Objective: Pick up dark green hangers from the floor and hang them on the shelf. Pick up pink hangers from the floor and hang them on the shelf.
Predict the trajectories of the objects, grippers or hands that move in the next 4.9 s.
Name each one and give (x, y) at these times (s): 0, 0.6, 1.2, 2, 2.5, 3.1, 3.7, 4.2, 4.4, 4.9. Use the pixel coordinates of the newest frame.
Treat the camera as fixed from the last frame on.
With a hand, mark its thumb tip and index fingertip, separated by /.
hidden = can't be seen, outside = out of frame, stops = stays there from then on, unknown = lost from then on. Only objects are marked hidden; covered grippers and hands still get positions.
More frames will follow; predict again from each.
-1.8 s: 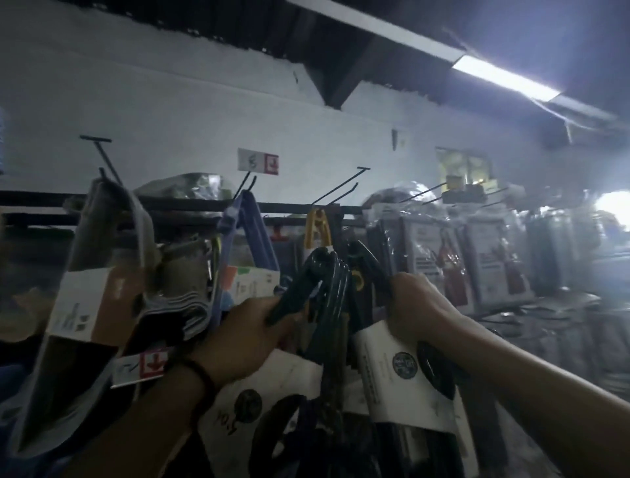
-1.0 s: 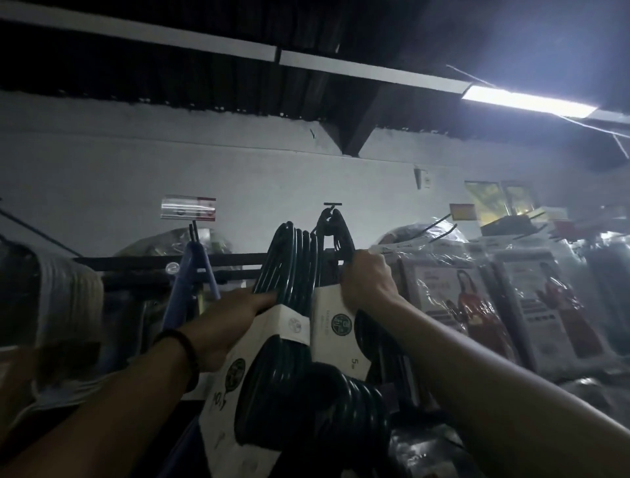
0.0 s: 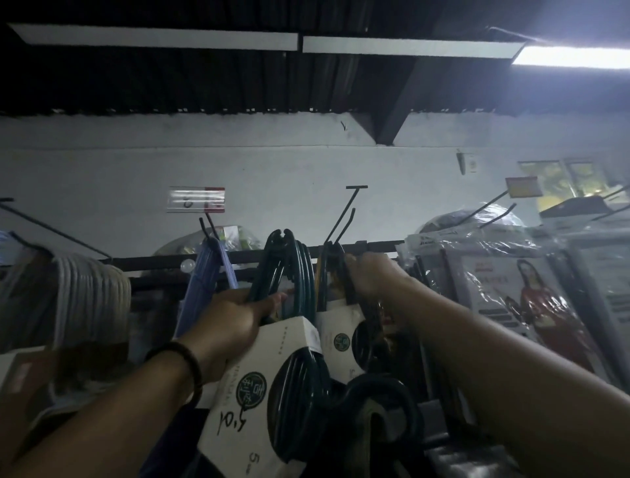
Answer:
dark green hanger bundle: (274, 384) (343, 337) (356, 337) (349, 345) stops
left hand: (277, 294)/(281, 306) (327, 225)/(326, 238) (343, 330)/(335, 271) (338, 357)/(332, 295) outside unknown
right hand: (352, 266)/(357, 266) (354, 244)/(365, 247) (368, 262)/(373, 256) (356, 297)/(362, 281) (195, 411)/(184, 389) unknown

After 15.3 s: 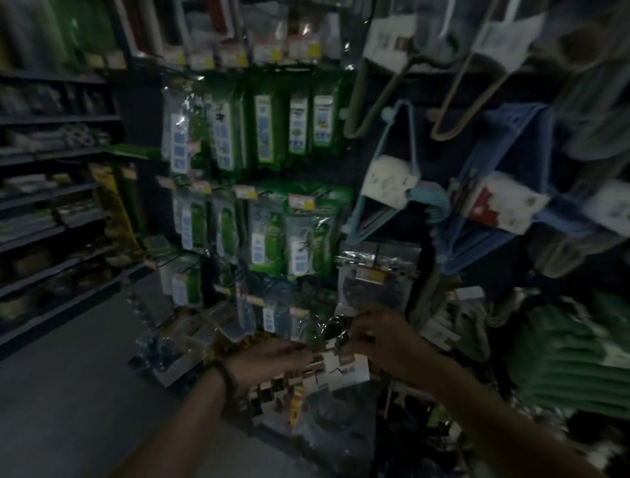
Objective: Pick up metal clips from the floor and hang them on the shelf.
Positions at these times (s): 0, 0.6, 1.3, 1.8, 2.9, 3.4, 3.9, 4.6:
metal clip hanger pack: (295, 376) (351, 325) (317, 340) (321, 310) (331, 297) (337, 302) (340, 303) (370, 304)
metal clip hanger pack: (345, 369) (389, 326) (395, 320) (401, 313) (380, 284) (376, 274) (379, 264) (379, 264)
left hand: (318, 358)/(319, 358) (363, 293)/(343, 304) (329, 314)/(312, 306) (338, 297)/(358, 273) (347, 282)/(368, 250) (350, 288)/(367, 254) (356, 290)/(367, 253) (337, 271)/(368, 248)
right hand: (341, 352)/(351, 350) (391, 331)/(385, 314) (404, 313)/(395, 315) (407, 306)/(403, 306) (383, 281)/(381, 277) (392, 269)/(390, 266) (355, 297)/(351, 303) (378, 302)/(382, 300)

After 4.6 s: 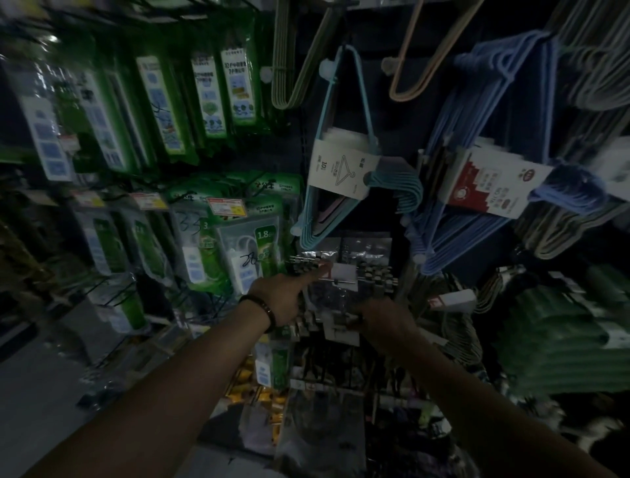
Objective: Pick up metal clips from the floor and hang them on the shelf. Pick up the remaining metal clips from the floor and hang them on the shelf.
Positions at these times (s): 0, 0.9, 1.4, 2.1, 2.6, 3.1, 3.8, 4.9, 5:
metal clip hanger pack: (340, 325) (340, 297) (343, 283) (346, 276) stops
left hand: (291, 292)/(328, 258) (307, 293)/(325, 255) (311, 305)/(322, 260) (277, 453)/(274, 443) outside outside outside outside outside
right hand: (349, 321)/(354, 316) (350, 292)/(354, 292) (358, 285)/(359, 275) (307, 452)/(312, 443) outside outside outside outside outside

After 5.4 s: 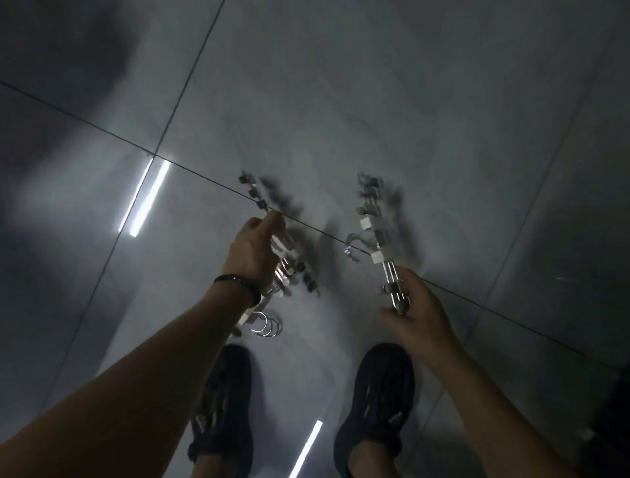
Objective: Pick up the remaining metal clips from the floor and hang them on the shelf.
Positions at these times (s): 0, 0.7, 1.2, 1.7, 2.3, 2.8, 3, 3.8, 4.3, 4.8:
metal clip hanger pack: (377, 239) (306, 228) (370, 230) hidden hidden hidden hidden hidden hidden hidden
metal clip hanger pack: (279, 235) (290, 233) (348, 227) hidden hidden hidden hidden hidden hidden hidden
left hand: (264, 251)/(285, 233) (269, 244)/(278, 232) (362, 273)/(346, 230) unknown
right hand: (380, 310)/(382, 275) (294, 279)/(308, 245) (310, 355)/(336, 278) unknown

